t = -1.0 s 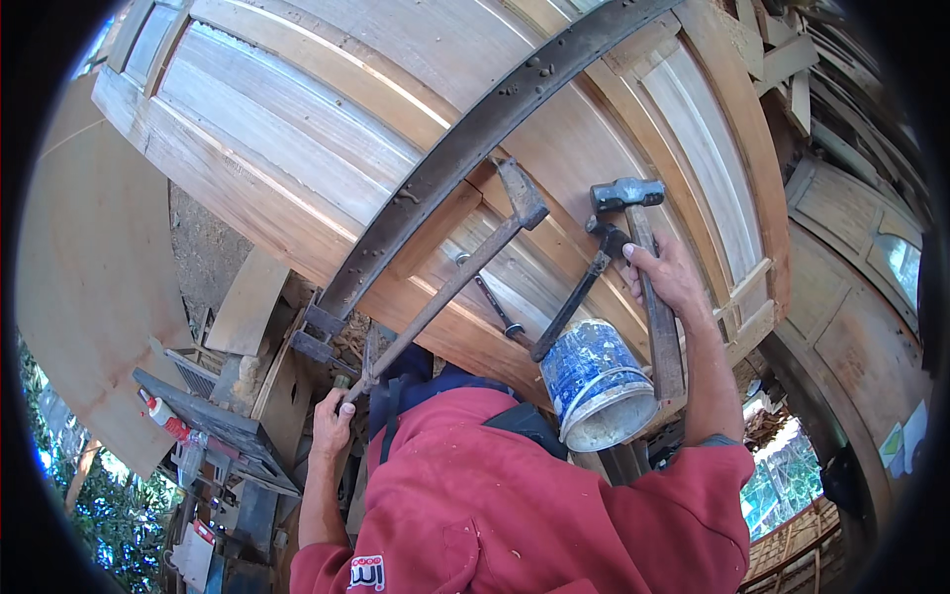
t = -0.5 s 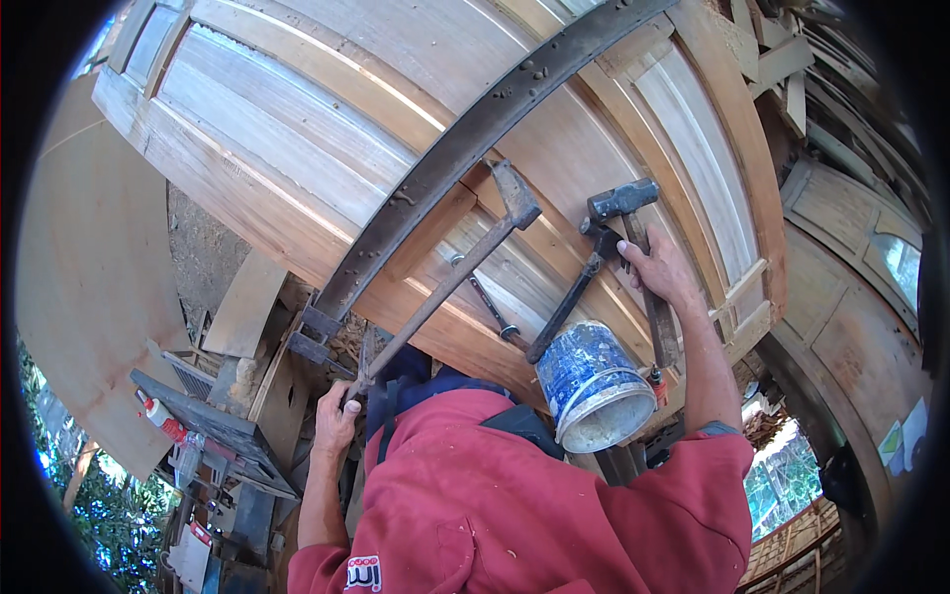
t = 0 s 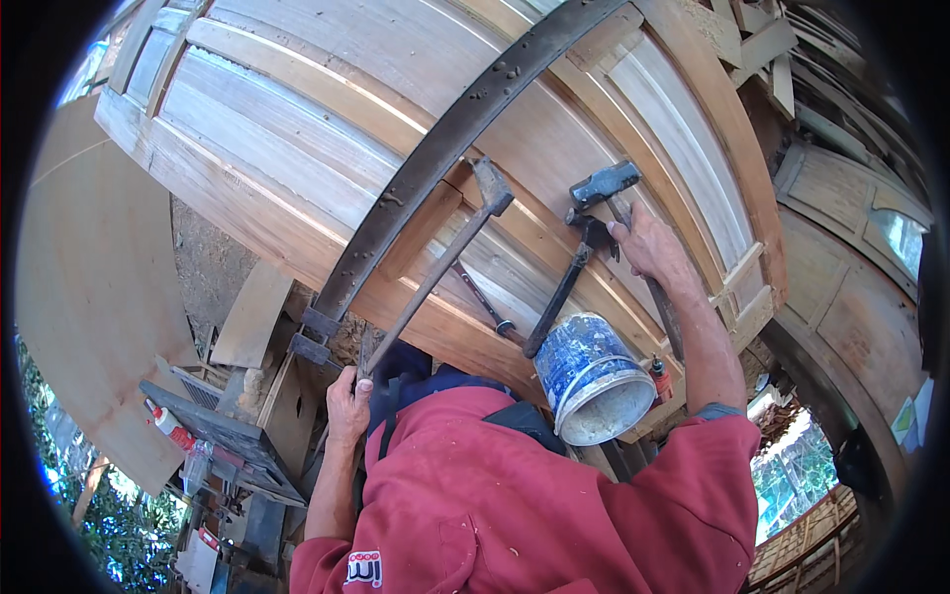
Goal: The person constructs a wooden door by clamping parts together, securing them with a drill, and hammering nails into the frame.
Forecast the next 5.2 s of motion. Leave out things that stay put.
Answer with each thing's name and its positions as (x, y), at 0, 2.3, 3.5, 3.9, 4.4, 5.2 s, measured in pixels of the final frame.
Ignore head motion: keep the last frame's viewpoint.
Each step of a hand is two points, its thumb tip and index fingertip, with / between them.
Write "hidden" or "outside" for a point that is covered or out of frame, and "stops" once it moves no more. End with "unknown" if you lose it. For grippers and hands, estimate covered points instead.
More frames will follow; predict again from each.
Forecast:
thin steel bar clamp: (413, 306) (348, 384) (397, 376) (410, 365) (444, 331) (409, 424)
wooden-handled sledgehammer: (632, 238) (349, 488) (494, 476) (639, 277) (622, 223) (636, 241)
left hand: (370, 380)/(363, 382) (328, 433)/(323, 433) (350, 450)/(347, 454) (357, 475)/(354, 478) (382, 481)/(377, 483) (339, 526)/(333, 525)
right hand: (615, 222)/(635, 230) (381, 458)/(364, 444) (510, 433)/(527, 417) (652, 225)/(649, 209) (636, 190)/(642, 180) (471, 257)/(478, 260)

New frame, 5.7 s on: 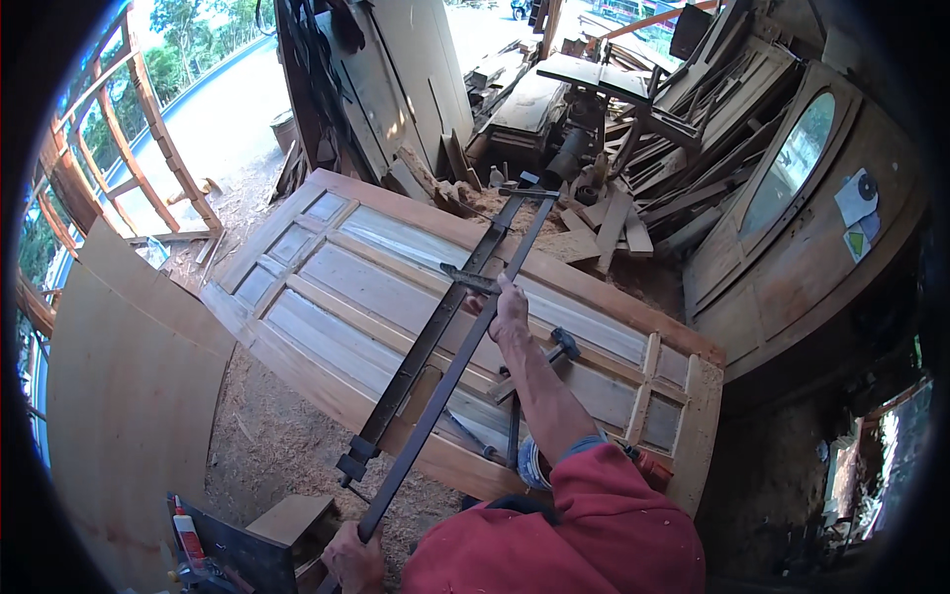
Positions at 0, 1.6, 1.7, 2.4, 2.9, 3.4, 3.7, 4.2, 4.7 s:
thin steel bar clamp: (445, 386) (467, 481) (464, 484) (464, 488) (471, 484) (481, 455) (480, 451) (482, 436) (469, 409)
left hand: (376, 529)/(360, 537) (418, 591)/outside (417, 592)/outside (422, 586)/outside (430, 587)/outside outside outside outside (417, 571)/(409, 580)
right hand: (492, 281)/(483, 287) (483, 426)/(484, 424) (482, 427)/(484, 425) (472, 450)/(470, 450) (479, 441)/(482, 440) (476, 442)/(479, 440) (487, 412)/(488, 411) (518, 314)/(518, 317) (499, 313)/(502, 317)

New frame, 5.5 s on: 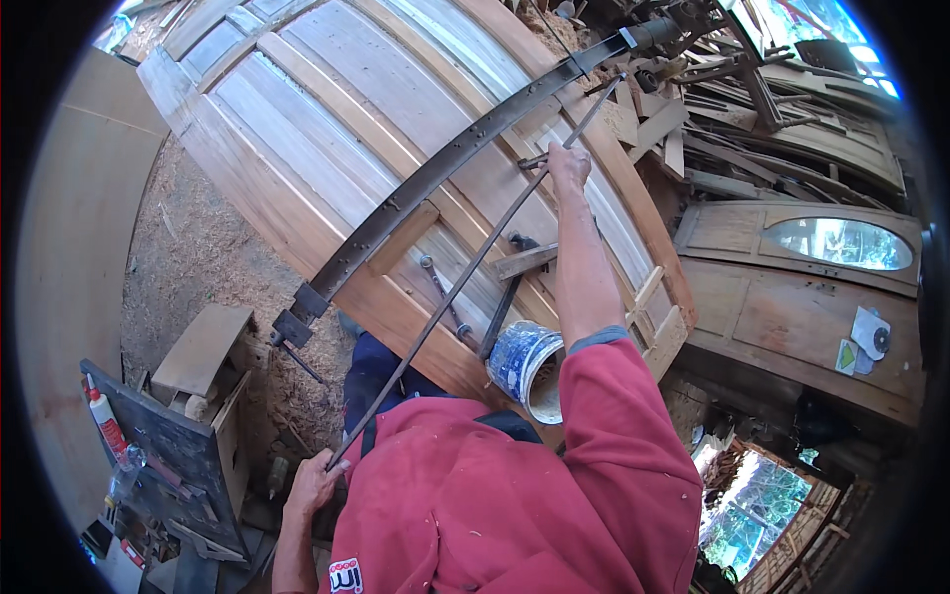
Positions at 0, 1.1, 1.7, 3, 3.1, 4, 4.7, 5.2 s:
thin steel bar clamp: (463, 278) (459, 224) (462, 228) (451, 220) stops
wooden-handled sledgehammer: (543, 255) (624, 265) (652, 247) stops
black-handled claw hammer: (508, 294) (508, 294) (509, 273) (519, 250) (517, 258) (559, 203) (542, 214) (541, 215)
left hand: (351, 466)/(334, 472) (398, 347)/(387, 347) (395, 344)/(382, 350) (385, 332)/(365, 352) stops
right hand: (552, 145)/(553, 158) (583, 254)/(592, 247) (500, 269)/(503, 280) (505, 255)/(516, 249) (506, 262)/(517, 253) (532, 218)/(542, 219) (517, 228)/(529, 225) (519, 222)/(534, 223)

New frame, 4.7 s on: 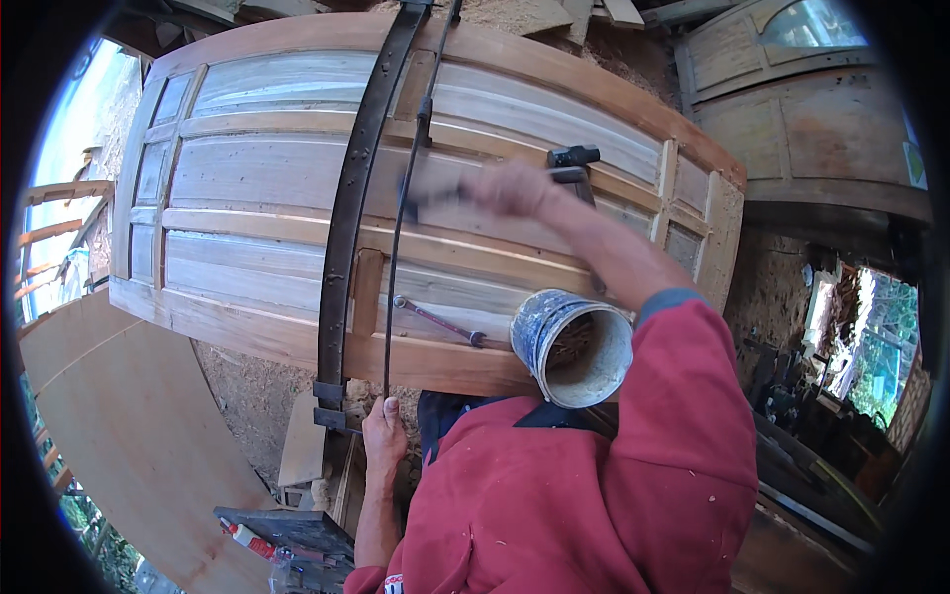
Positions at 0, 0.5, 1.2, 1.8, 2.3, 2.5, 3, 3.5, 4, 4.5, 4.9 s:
black-handled claw hammer: (472, 189) (468, 193) (470, 215) (461, 230) (481, 167) (473, 241) (480, 174) (479, 213) (478, 189) (497, 161) (482, 197)
right hand: (460, 216)/(476, 200) (455, 212)/(477, 197) (471, 228)/(483, 208) (460, 234)/(474, 214) (467, 181)/(490, 171) (464, 246)/(478, 226) (465, 196)/(490, 183) (472, 227)/(490, 206) (464, 204)/(486, 192) (475, 188)/(498, 177) (467, 215)/(490, 197)

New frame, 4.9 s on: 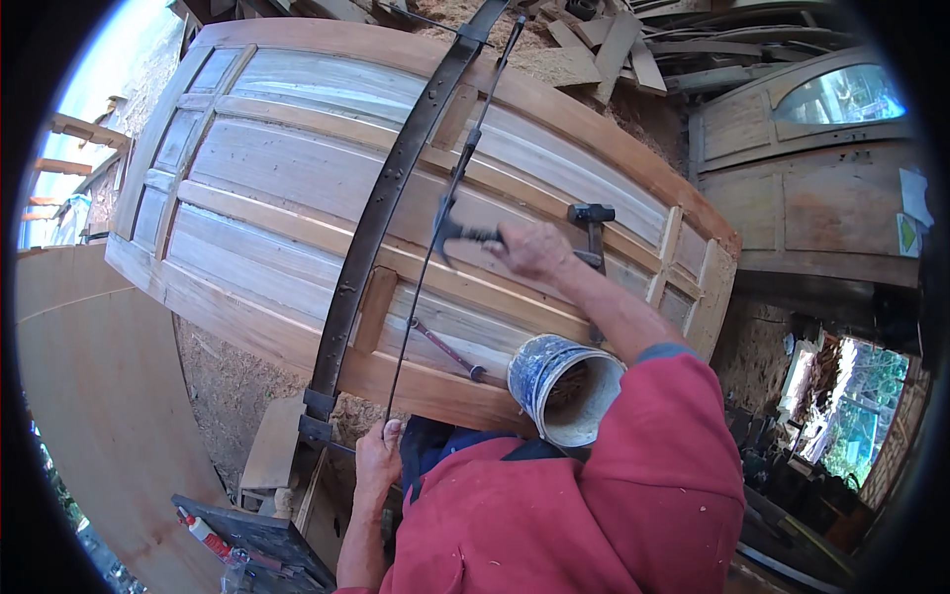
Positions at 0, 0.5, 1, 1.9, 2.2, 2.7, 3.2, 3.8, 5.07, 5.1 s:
thin steel bar clamp: (420, 278) (420, 277) (423, 276) (427, 278) (421, 269) (436, 240) (436, 240) (436, 240) (389, 319) (391, 316)
black-handled claw hammer: (502, 238) (522, 198) (500, 255) (527, 206) (533, 198) (567, 215) (549, 247) (543, 243) (550, 246) (550, 246)
left hand: (397, 418)/(393, 434) (397, 420)/(390, 436) (399, 423)/(391, 440) (400, 423)/(391, 440) (396, 423)/(390, 440) (379, 353)/(384, 355) (461, 97)/(464, 85) (446, 110)/(459, 84) (351, 419)/(362, 413) (348, 425)/(361, 419)
right hand: (487, 252)/(510, 238) (496, 237)/(518, 227) (489, 266)/(508, 251) (515, 215)/(537, 206) (516, 210)/(538, 198) (559, 226)/(573, 226) (549, 272)/(556, 238) (548, 272)/(553, 238) (584, 337)/(582, 295) (588, 359)/(584, 316)

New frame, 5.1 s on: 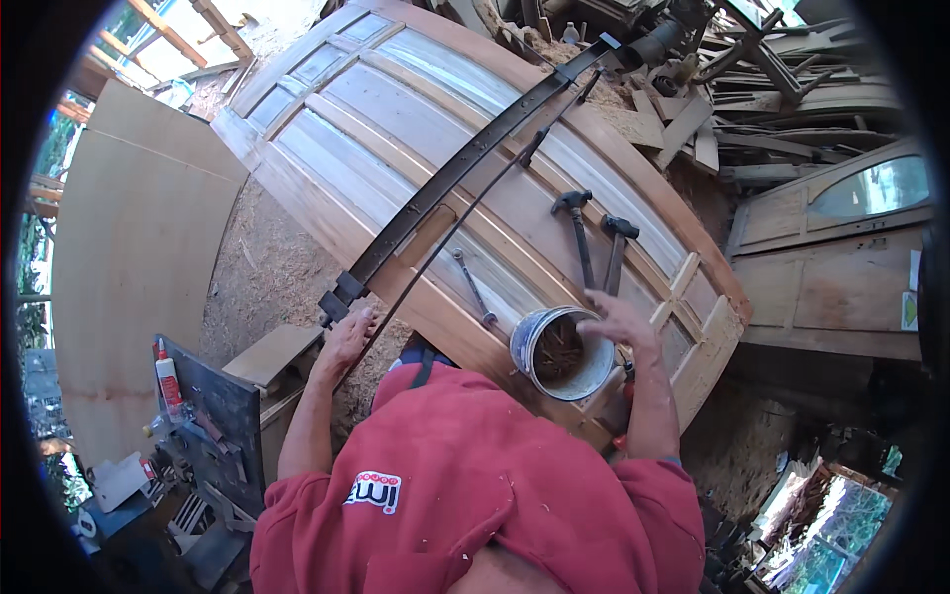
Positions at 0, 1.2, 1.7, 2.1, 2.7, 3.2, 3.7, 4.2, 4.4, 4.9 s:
thin steel bar clamp: (438, 249) (458, 201) (450, 201) (471, 207) (462, 210) (466, 218) (473, 212) (475, 213) (479, 217) (486, 222)
black-handled claw hammer: (580, 238) (580, 238) (580, 238) (580, 238) (581, 237) (544, 207) (570, 184) (551, 198) (549, 256) (539, 239)
blue and white plastic bucket: (563, 352) (699, 361) (693, 351) (690, 342) stops
left hand: (366, 310)/(375, 319) (378, 308)/(378, 314) (380, 323)/(377, 319) (485, 209)/(478, 202) (434, 264)/(428, 266) (434, 262)/(420, 282) (439, 259)/(424, 279) (443, 259)/(428, 277) (443, 264)/(427, 282) (453, 251)/(443, 267)
right hand: (586, 324)/(593, 294) (691, 388)/(688, 384) (654, 348)/(659, 358) (609, 286)/(630, 280) (580, 263)/(588, 256) (551, 221)/(563, 214) (557, 205)/(570, 202) (548, 208)/(560, 209) (548, 271)/(558, 273) (538, 256)/(551, 252)

